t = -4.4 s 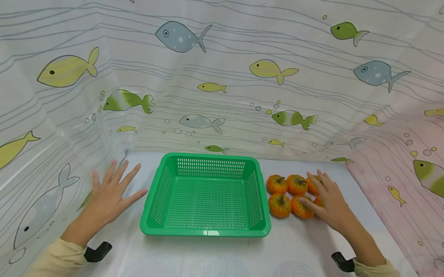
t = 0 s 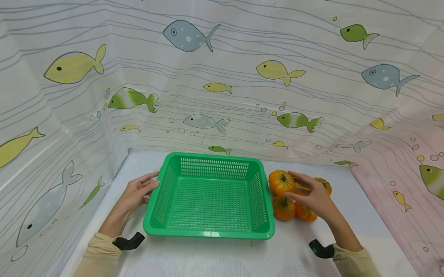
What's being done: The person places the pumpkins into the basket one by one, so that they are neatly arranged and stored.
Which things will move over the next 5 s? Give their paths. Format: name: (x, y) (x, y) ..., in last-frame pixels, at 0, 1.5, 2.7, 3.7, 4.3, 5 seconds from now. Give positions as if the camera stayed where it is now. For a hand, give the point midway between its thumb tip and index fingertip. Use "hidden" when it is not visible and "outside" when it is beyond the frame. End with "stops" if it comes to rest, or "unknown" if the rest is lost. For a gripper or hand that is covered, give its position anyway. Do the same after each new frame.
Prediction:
small orange pumpkin: (281, 182) (222, 169) (193, 184) stops
right hand: (283, 183) (222, 170) (191, 184) (191, 184) unknown

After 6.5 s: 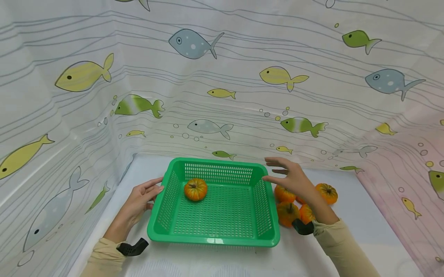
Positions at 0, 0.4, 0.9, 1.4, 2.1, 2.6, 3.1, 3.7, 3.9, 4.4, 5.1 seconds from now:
small orange pumpkin: (327, 194) (327, 194) (327, 194) (327, 194) (326, 194) (327, 194) (328, 192) (320, 180) (313, 178) (293, 175) (267, 174)
right hand: (261, 169) (293, 173) (318, 183) (326, 190) (328, 192) (329, 192) (332, 190) (323, 178) (315, 175) (295, 173) (268, 172)

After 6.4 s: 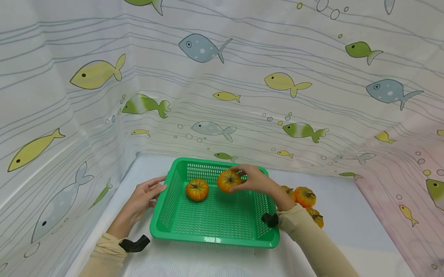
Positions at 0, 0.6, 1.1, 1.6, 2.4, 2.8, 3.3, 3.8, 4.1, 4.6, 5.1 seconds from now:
small orange pumpkin: (229, 182) (224, 188) (220, 190) stops
right hand: (225, 181) (220, 188) (218, 186) (217, 189) (217, 189) (218, 185) (225, 181) (235, 182) (246, 184) (273, 191) (293, 200)

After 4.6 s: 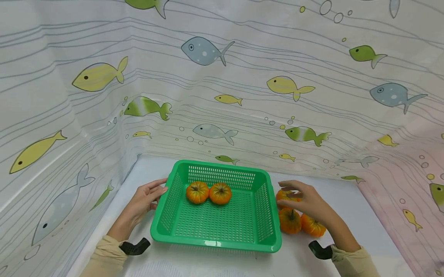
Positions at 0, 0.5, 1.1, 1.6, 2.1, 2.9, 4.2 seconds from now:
small orange pumpkin: (314, 225) (314, 225) (314, 225) (314, 221) (312, 221) (314, 220) (302, 201)
right hand: (275, 194) (295, 204) (306, 216) (310, 221) (308, 220) (311, 219) (300, 200)

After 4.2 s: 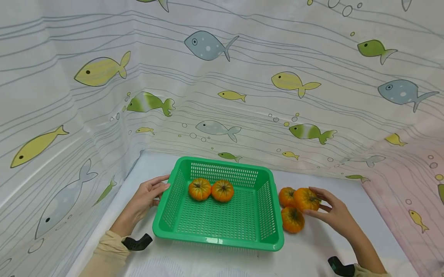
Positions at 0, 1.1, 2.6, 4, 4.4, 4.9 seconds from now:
small orange pumpkin: (307, 200) (284, 190) (254, 182) (243, 193) stops
right hand: (303, 199) (280, 189) (248, 183) (239, 196) stops

